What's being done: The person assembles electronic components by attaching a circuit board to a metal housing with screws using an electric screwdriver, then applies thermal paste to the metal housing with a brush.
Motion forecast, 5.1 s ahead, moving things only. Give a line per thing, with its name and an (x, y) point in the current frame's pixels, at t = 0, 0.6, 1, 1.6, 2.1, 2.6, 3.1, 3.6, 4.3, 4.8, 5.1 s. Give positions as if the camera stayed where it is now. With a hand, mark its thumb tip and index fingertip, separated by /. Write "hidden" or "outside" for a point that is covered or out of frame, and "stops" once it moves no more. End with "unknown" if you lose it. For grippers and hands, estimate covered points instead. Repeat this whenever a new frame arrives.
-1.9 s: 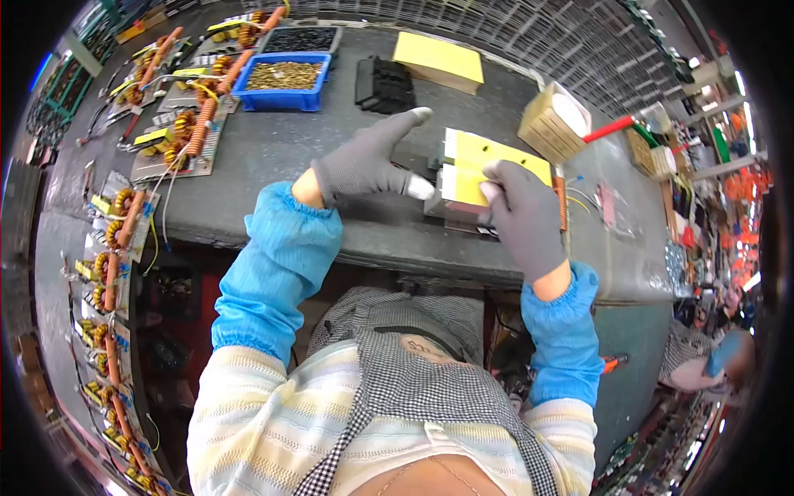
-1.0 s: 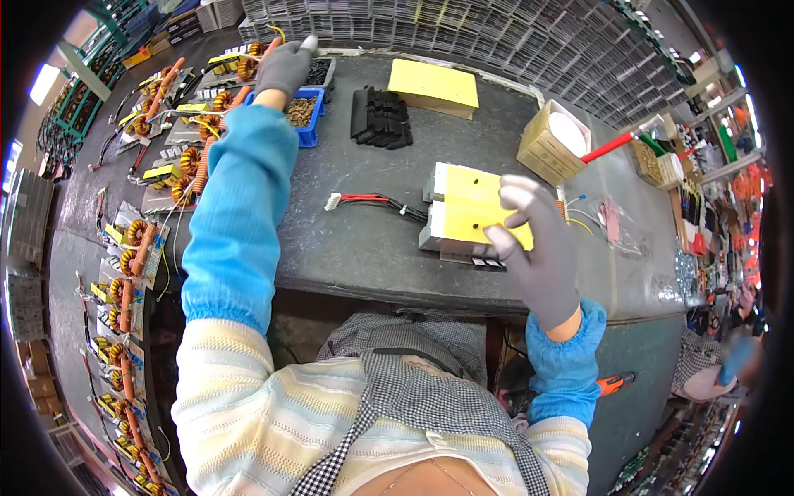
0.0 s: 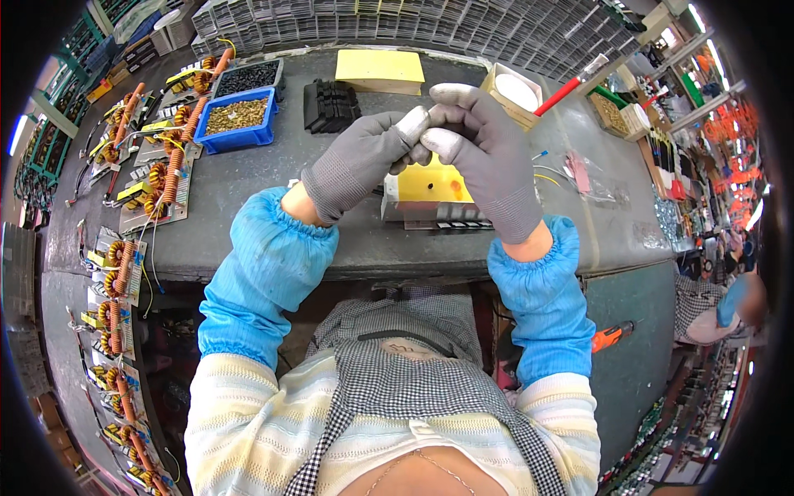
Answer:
green circuit board: hidden hidden hidden hidden outside outside (586, 210) (610, 206) (638, 145) (653, 163) (639, 163)
left hand: (420, 113)/(426, 151) (348, 119)/(359, 124) (329, 127)/(338, 130) (349, 49)/(360, 60) outside outside (506, 225)/(517, 202) (479, 206)/(493, 219) (308, 119)/(313, 106) (298, 126)/(308, 111) (299, 127)/(308, 113)
right hand: (436, 134)/(433, 102) (485, 183)/(484, 166) (484, 185)/(478, 170) (482, 186)/(470, 171) (476, 216)/(472, 186) (524, 223)/(538, 176) (588, 267)/(536, 196) (586, 183)/(549, 99) (644, 193)/(597, 114) (644, 222)/(606, 141) (582, 197)/(587, 137)

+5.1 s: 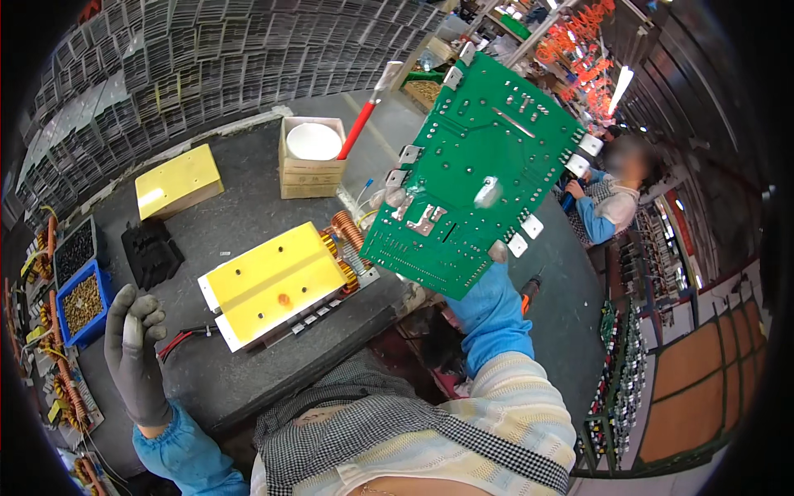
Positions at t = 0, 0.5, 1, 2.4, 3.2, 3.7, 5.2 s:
green circuit board: (478, 174) (308, 255) (283, 276) (287, 277) (296, 272) (298, 270) (292, 281)
left hand: (130, 316)/(132, 284) (237, 342)/(173, 237) (283, 342)/(225, 240) (282, 337)/(221, 246) (271, 328)/(221, 269) (278, 324)/(224, 232) (279, 336)/(236, 239)
right hand: (418, 257)/(408, 165) (384, 268)/(323, 193) (357, 269)/(300, 217) (344, 306)/(295, 216) (351, 291)/(299, 210) (346, 294)/(290, 208) (335, 312)/(284, 223)

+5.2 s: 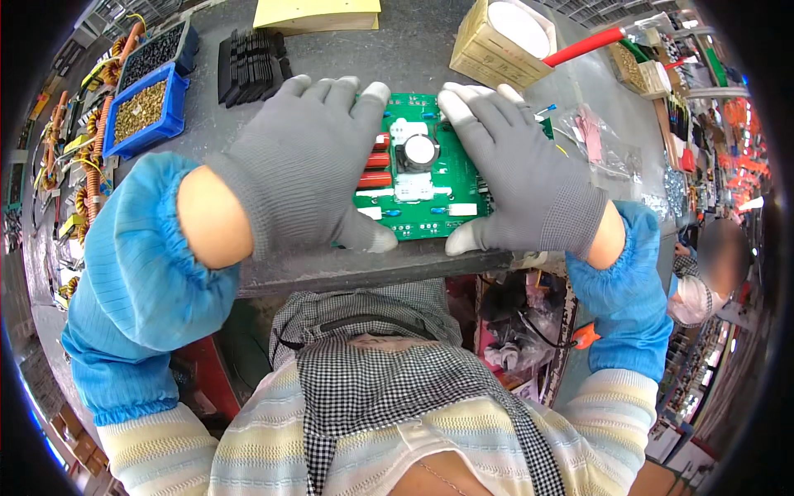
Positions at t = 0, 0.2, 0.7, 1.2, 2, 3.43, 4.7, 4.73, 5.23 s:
green circuit board: (424, 167) (418, 162) (434, 153) (405, 147) (453, 132) (436, 129) (412, 160) stops
red and black cable with white connector: hidden hidden hidden hidden (306, 302) (306, 302) (220, 177) (216, 183) (312, 255)
left hand: (370, 227)/(370, 82) (362, 221)/(364, 82) (360, 207)/(347, 86) (356, 206)/(362, 111) (367, 194)/(371, 131) (340, 182)/(356, 117) (216, 135)/(224, 109) (217, 130)/(227, 103) (324, 150)/(307, 153)
right hand: (455, 230)/(448, 91) (448, 218)/(445, 92) (439, 181)/(454, 28) (404, 190)/(393, 94) (362, 289)/(413, 245) (346, 290)/(398, 233) (414, 209)/(359, 92) stops

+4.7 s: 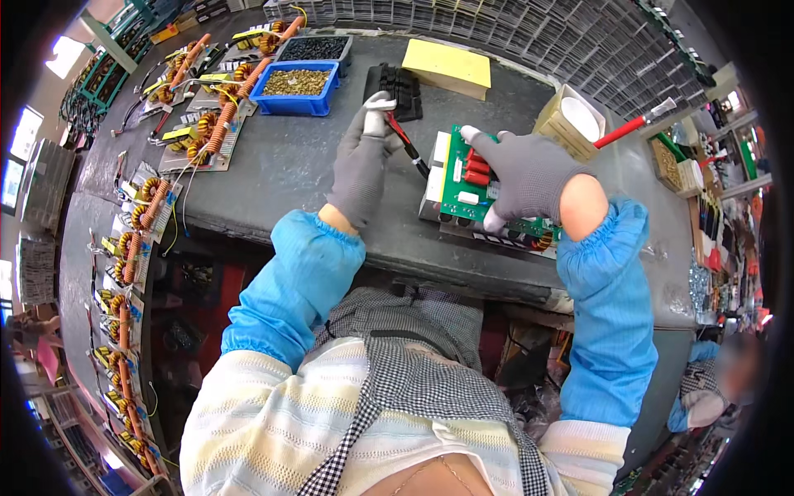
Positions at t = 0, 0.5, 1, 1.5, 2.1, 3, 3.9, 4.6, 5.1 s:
orange and black electric screwdriver: (613, 378) (613, 378) (613, 378) (613, 378) (613, 378) (613, 378) (613, 378) (609, 378) (717, 355)
red and black cable with white connector: (401, 134) (471, 166) hidden hidden (479, 166) (446, 161) (435, 159) stops
left hand: (373, 120)/(381, 107) (453, 156)/(435, 159) (454, 156)/(433, 154) (459, 159)/(440, 154) (443, 171)/(436, 158) (419, 171)/(423, 158) (292, 83)/(288, 72) (298, 61)/(295, 59) (297, 51)/(296, 49)
right hand: (495, 220)/(478, 133) (497, 222)/(478, 136) (494, 223)/(475, 138) (485, 216)/(494, 166) (481, 226)/(486, 173) (494, 225)/(495, 149) (577, 257)/(602, 204) (619, 384)/(633, 372) (730, 341)/(728, 314)

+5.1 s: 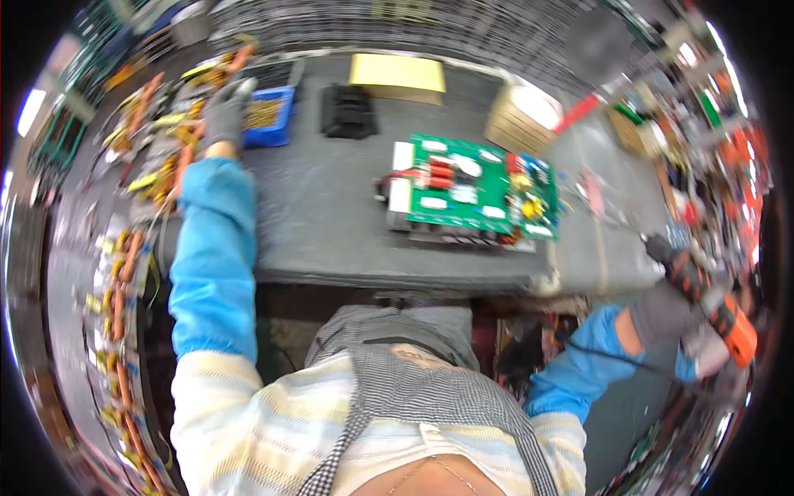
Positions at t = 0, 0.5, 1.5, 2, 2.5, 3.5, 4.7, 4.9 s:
orange and black electric screwdriver: (707, 301) (567, 197) (486, 242) (569, 235) (571, 241) (576, 207) (392, 32) (374, 39)
black bracket plate: hidden hidden hidden (314, 115) (281, 175) (376, 179) stops
left hand: (241, 87)/(240, 84) (292, 163)/(310, 157) (353, 216)/(382, 210) (354, 144)/(316, 113) (293, 187)/(286, 168) (384, 152)/(388, 166) stops
right hand: (717, 288)/(710, 262) (665, 235)/(639, 138) (580, 245)/(573, 176) (637, 247)/(615, 190) (629, 254)/(614, 189) (648, 216)/(630, 145) (413, 27)/(408, 34) (403, 38)/(396, 42)

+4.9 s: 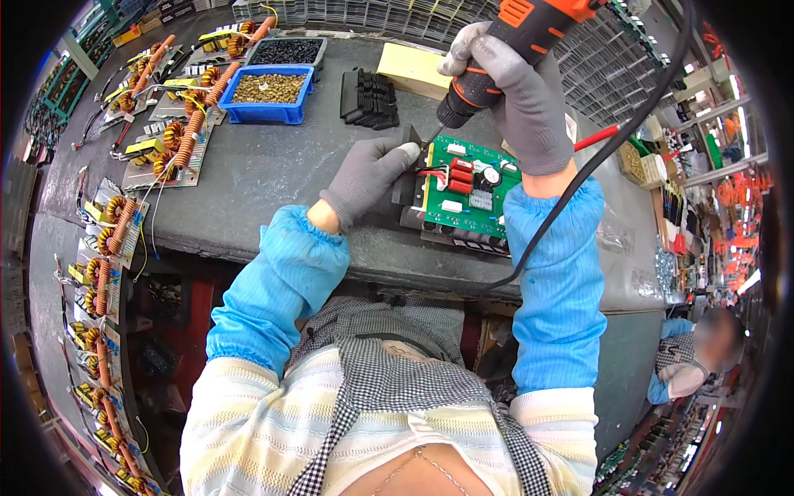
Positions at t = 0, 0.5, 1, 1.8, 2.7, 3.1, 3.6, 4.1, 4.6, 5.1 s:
orange and black electric screwdriver: (511, 50) (603, 121) (613, 167) (607, 171) (616, 178) (604, 178) (560, 105) (511, 89) (701, 323) (574, 394)
black bracket plate: (408, 171) (409, 170) (409, 170) (409, 170) (409, 170) (413, 176) (411, 179) (410, 179) (415, 165) (404, 153)
left hand: (413, 152)/(416, 160) (373, 162)/(385, 142) (397, 182)/(384, 130) (404, 192)/(396, 133) (398, 222)/(393, 99) (413, 223)/(439, 125) (415, 218)/(435, 122) (415, 223)/(433, 121) (413, 223)/(409, 113) (404, 233)/(389, 173)
right hand: (479, 43)/(465, 43) (645, 116)/(615, 48) (665, 187)/(637, 87) (651, 171)/(627, 101) (657, 178)/(633, 112) (616, 173)/(614, 103) (512, 106)/(484, 91) (495, 89)/(458, 89) (697, 372)/(731, 275) (589, 392)/(589, 376)

